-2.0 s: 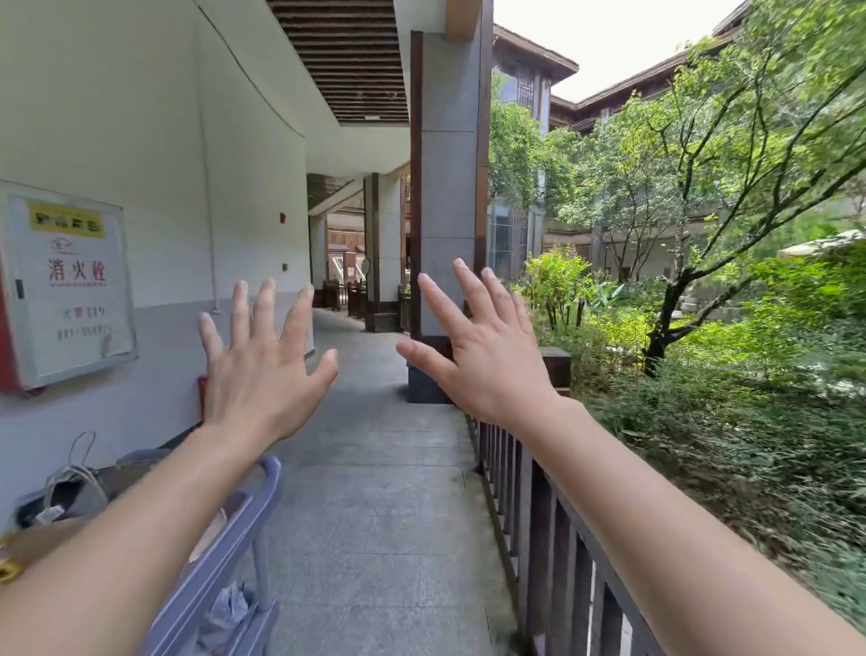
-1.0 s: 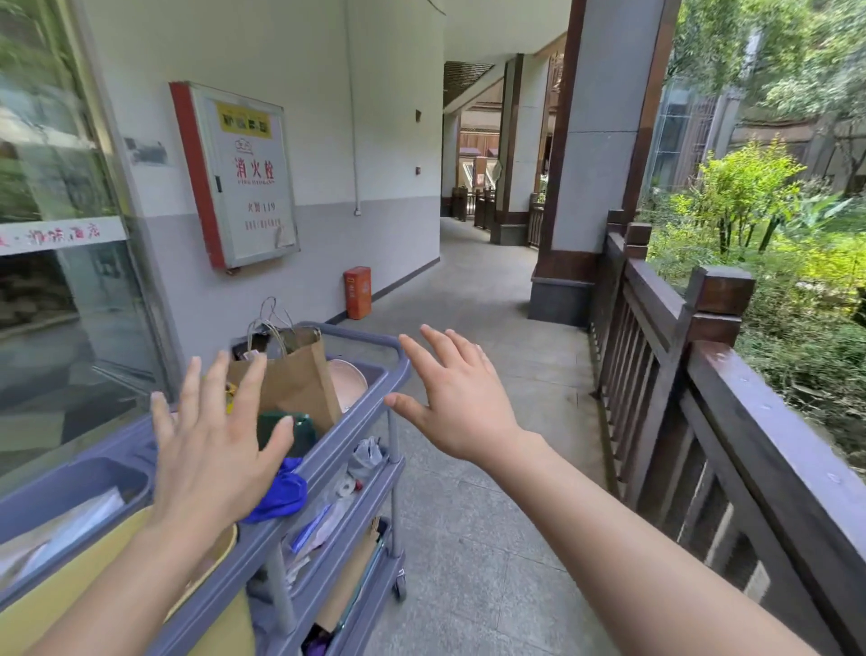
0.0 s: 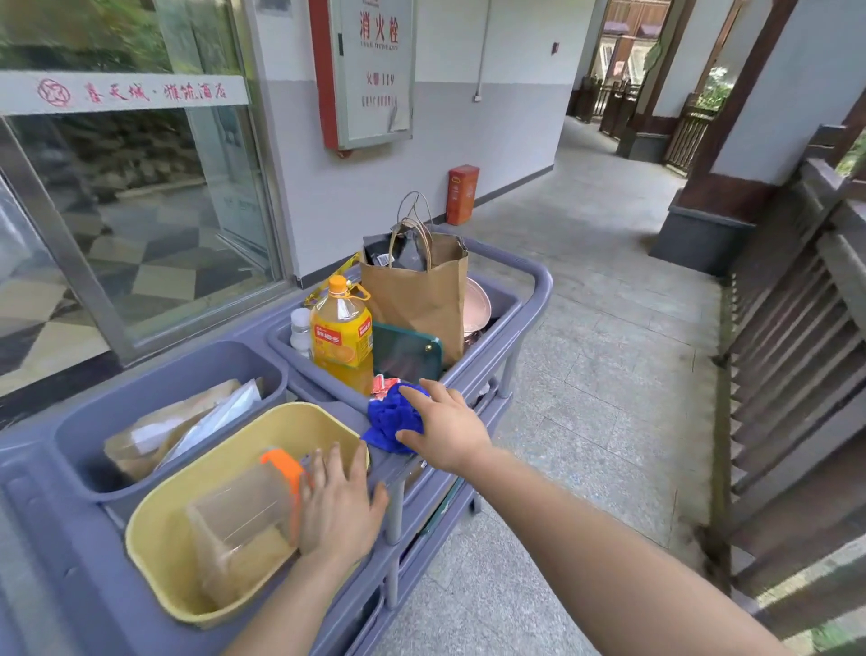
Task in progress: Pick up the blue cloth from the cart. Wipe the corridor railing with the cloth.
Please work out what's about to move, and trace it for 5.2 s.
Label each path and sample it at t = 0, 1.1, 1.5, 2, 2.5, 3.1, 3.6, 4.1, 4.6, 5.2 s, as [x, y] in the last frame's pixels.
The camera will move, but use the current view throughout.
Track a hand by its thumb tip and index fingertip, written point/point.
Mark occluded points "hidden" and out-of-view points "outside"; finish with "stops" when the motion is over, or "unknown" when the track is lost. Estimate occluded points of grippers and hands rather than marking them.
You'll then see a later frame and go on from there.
blue cloth: [390, 419] [426, 411] [546, 424] [777, 475] outside outside hidden hidden outside outside
left hand: [383, 481]/[360, 441] [379, 476]/[355, 447] [481, 435]/[459, 394] [711, 442]/[680, 394] outside outside outside outside outside outside
right hand: [399, 431]/[405, 385] [434, 415]/[433, 395] [559, 430]/[561, 409] [809, 472]/[806, 461] outside outside unknown

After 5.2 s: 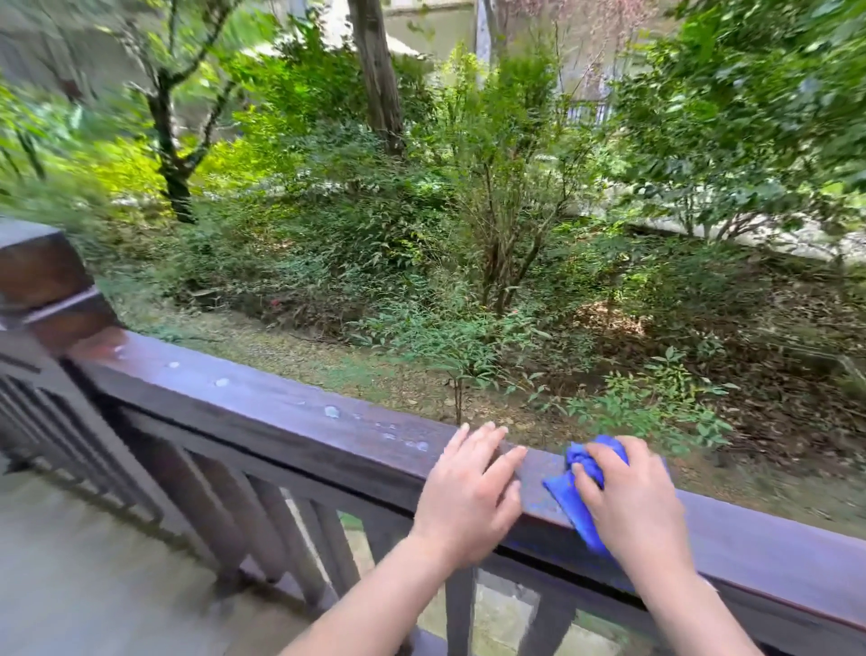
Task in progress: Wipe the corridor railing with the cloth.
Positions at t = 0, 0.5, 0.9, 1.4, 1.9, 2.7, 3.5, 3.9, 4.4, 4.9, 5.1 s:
blue cloth: [583, 487] [487, 468] [479, 466] [476, 451] [404, 446] [397, 446] [364, 420] [345, 416] [307, 428] [307, 407] [296, 412]
left hand: [509, 482]/[514, 452] [283, 384]/[287, 380] [277, 400]/[288, 388] [277, 399]/[289, 389] [277, 397]/[289, 389] [279, 400]/[290, 389] [277, 400]/[288, 389] [278, 401]/[290, 390] [278, 401]/[288, 387] [279, 399]/[286, 392] [257, 403]/[268, 399]
right hand: [583, 483]/[593, 461] [481, 474]/[491, 456] [472, 446]/[491, 437] [473, 433]/[488, 426] [398, 448]/[411, 438] [390, 437]/[403, 424] [359, 409]/[374, 404] [333, 408]/[349, 398] [296, 441]/[311, 428] [303, 397]/[316, 385] [289, 415]/[296, 398]

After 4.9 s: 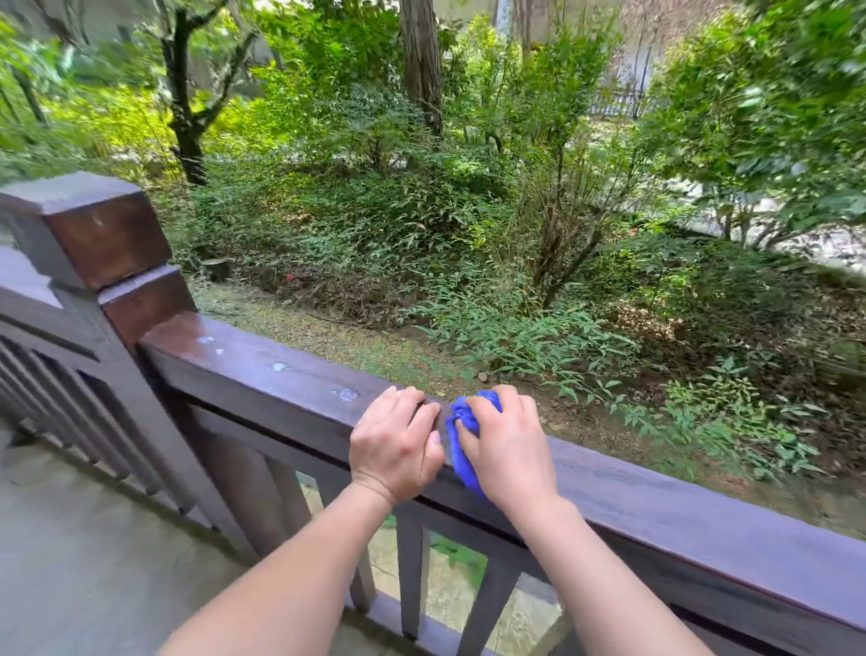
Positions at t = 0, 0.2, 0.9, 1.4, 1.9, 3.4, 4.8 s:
blue cloth: [468, 436] [454, 441] [388, 418] [417, 412] [341, 410] [332, 384] [273, 360]
left hand: [434, 423]/[431, 411] [417, 431]/[424, 424] [184, 338]/[196, 335] [184, 340]/[198, 341] [183, 337]/[197, 336] [105, 229]/[116, 220] [87, 202]/[105, 190]
right hand: [464, 423]/[476, 408] [445, 444]/[452, 423] [376, 403]/[403, 402] [415, 401]/[428, 388] [334, 414]/[346, 396] [327, 377]/[339, 364] [268, 338]/[275, 326]

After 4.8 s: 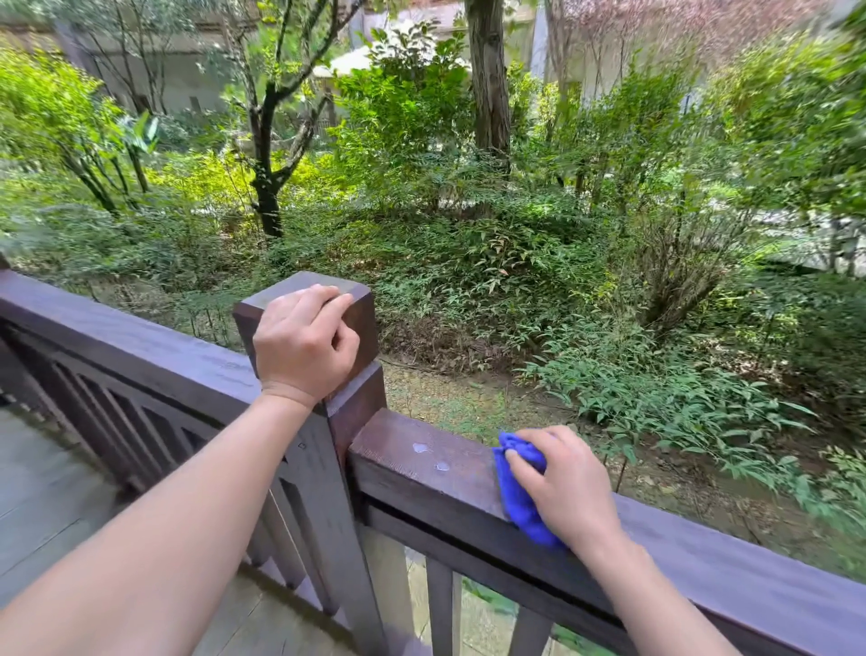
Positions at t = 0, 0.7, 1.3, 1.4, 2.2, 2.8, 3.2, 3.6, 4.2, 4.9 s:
blue cloth: [522, 484] [491, 480] [447, 463] [433, 483] [443, 463] [397, 462] [391, 454] [382, 443] [420, 461] [401, 432]
right hand: [513, 456]/[514, 439] [489, 487]/[489, 471] [443, 468]/[448, 465] [432, 509]/[436, 499] [440, 443]/[443, 437] [400, 474]/[400, 467] [387, 449]/[389, 435] [383, 434]/[387, 421] [404, 436]/[403, 410] [399, 420]/[403, 404]

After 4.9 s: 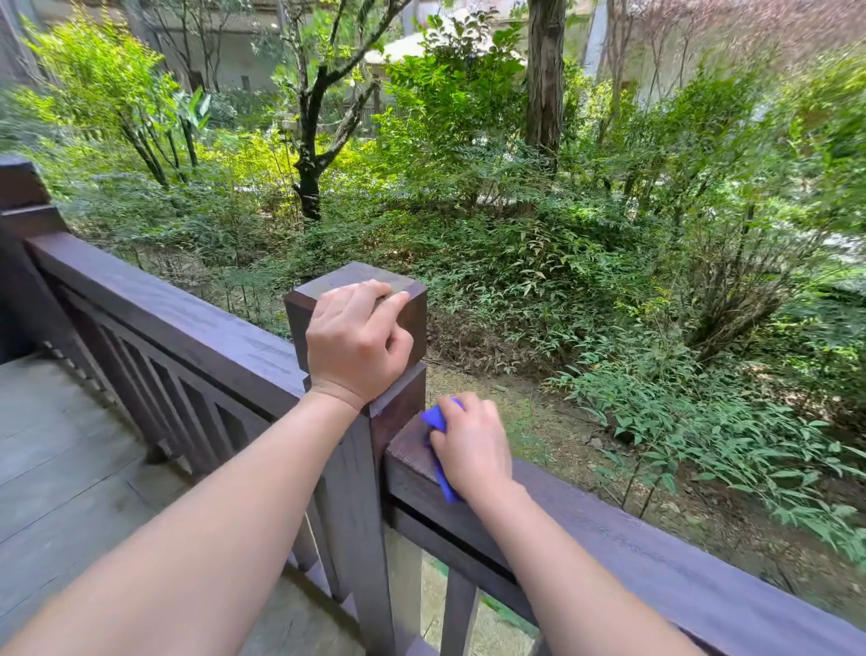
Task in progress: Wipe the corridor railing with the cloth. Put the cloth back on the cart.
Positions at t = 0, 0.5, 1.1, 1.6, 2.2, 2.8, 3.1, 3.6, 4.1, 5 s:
blue cloth: [440, 440] [433, 448] [449, 451] [472, 443] [515, 438] [362, 575] outside outside hidden hidden
left hand: [385, 316]/[404, 295] [384, 316]/[403, 296] [386, 313]/[405, 305] [383, 310]/[402, 304] [382, 380]/[367, 321] [145, 625]/[98, 543] outside outside unknown
right hand: [439, 426]/[444, 410] [427, 450]/[430, 430] [445, 446]/[451, 431] [463, 425]/[462, 406] [499, 415]/[483, 391] [340, 557]/[308, 519] outside outside unknown

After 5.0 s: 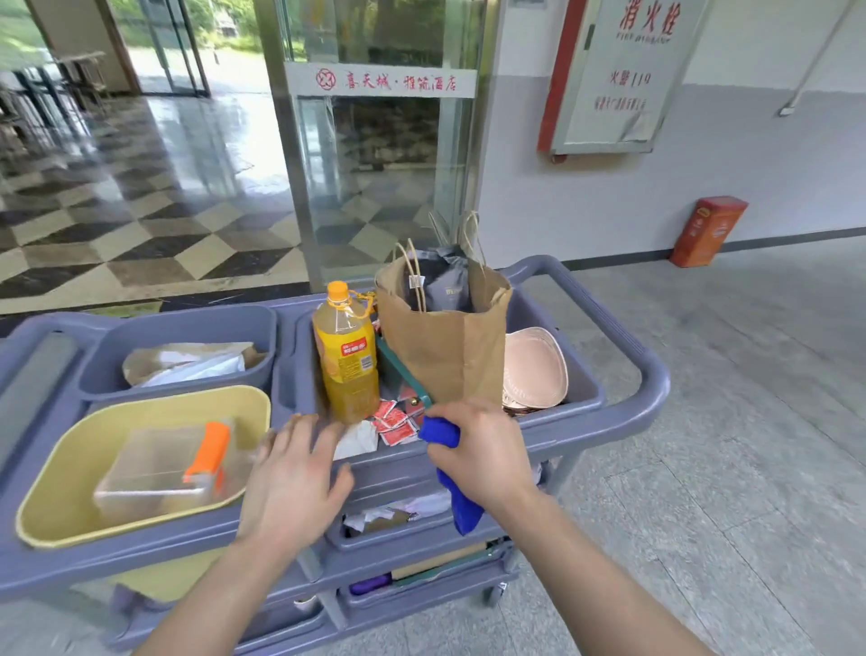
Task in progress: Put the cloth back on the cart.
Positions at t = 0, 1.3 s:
blue cloth: [451, 467] [313, 471]
left hand: [340, 468]/[329, 448] [283, 474]/[282, 454]
right hand: [442, 444]/[425, 417] [296, 461]/[308, 425]

